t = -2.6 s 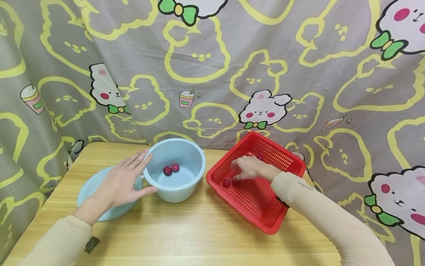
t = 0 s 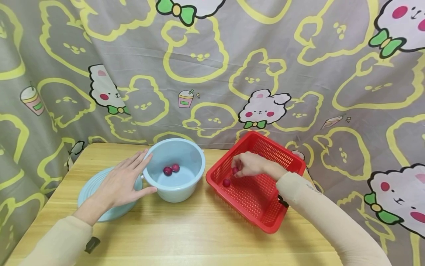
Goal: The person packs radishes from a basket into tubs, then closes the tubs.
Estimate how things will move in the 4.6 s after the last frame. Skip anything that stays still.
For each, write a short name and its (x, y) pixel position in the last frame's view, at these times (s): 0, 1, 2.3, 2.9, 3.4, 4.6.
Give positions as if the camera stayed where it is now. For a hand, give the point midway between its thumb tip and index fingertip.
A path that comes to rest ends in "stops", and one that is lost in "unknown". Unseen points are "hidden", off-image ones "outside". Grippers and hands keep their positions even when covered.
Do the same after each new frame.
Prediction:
small red radish: (235, 171) (232, 165) (214, 158) (202, 158) (193, 159) (181, 168)
right hand: (235, 175) (231, 169) (212, 162) (200, 161) (191, 164) (178, 171)

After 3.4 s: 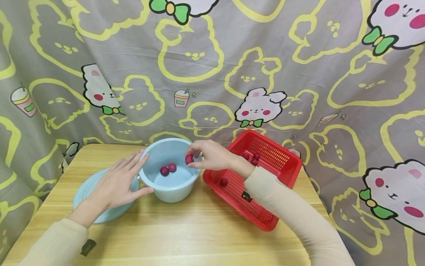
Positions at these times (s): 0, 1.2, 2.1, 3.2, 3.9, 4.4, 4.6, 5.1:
small red radish: (189, 159) (177, 168) (176, 170) (172, 179) stops
right hand: (187, 163) (175, 171) (173, 173) (178, 168) (194, 163) (205, 169) (210, 172) (217, 177)

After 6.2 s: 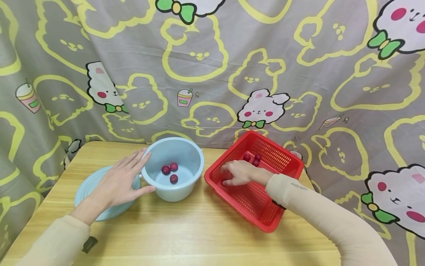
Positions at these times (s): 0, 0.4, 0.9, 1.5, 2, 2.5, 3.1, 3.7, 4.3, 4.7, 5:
small red radish: (225, 180) (225, 180) (225, 180) (226, 179) (226, 179) (228, 177) (227, 176) (225, 170) (215, 163) (210, 159) (206, 155)
right hand: (222, 180) (223, 181) (223, 184) (224, 185) (225, 184) (227, 181) (226, 178) (225, 173) (215, 167) (208, 162) (204, 157)

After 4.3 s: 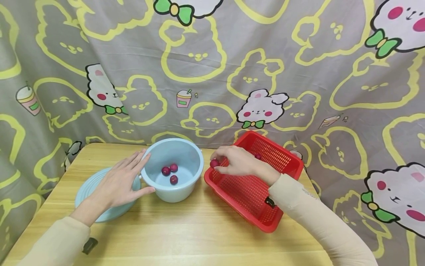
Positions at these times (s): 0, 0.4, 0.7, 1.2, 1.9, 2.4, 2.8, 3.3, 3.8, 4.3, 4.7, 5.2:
small red radish: (214, 163) (209, 159) (205, 155) (195, 155) (183, 160) (181, 167) (180, 169) (179, 184) stops
right hand: (214, 167) (208, 162) (203, 158) (193, 157) (182, 164) (179, 169) (178, 171) (178, 171) (181, 169) (189, 167) (199, 163) (220, 151)

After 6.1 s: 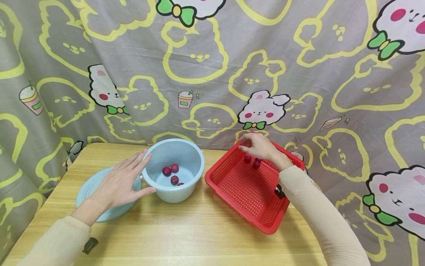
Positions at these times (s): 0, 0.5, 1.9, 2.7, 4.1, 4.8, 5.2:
right hand: (239, 145) (243, 145) (249, 152) (248, 156) (246, 158) (249, 152) (248, 150)

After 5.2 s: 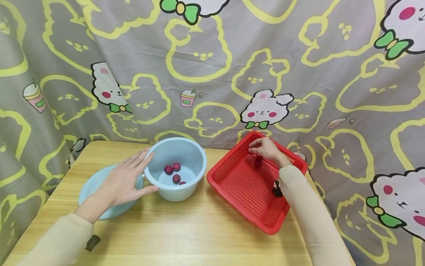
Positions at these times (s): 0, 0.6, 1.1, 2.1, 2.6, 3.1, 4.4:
small red radish: (252, 151) (249, 149) (242, 148) (215, 147) (199, 153) (188, 156) (179, 165)
right hand: (250, 150) (247, 149) (240, 148) (215, 148) (198, 154) (186, 157) (176, 165)

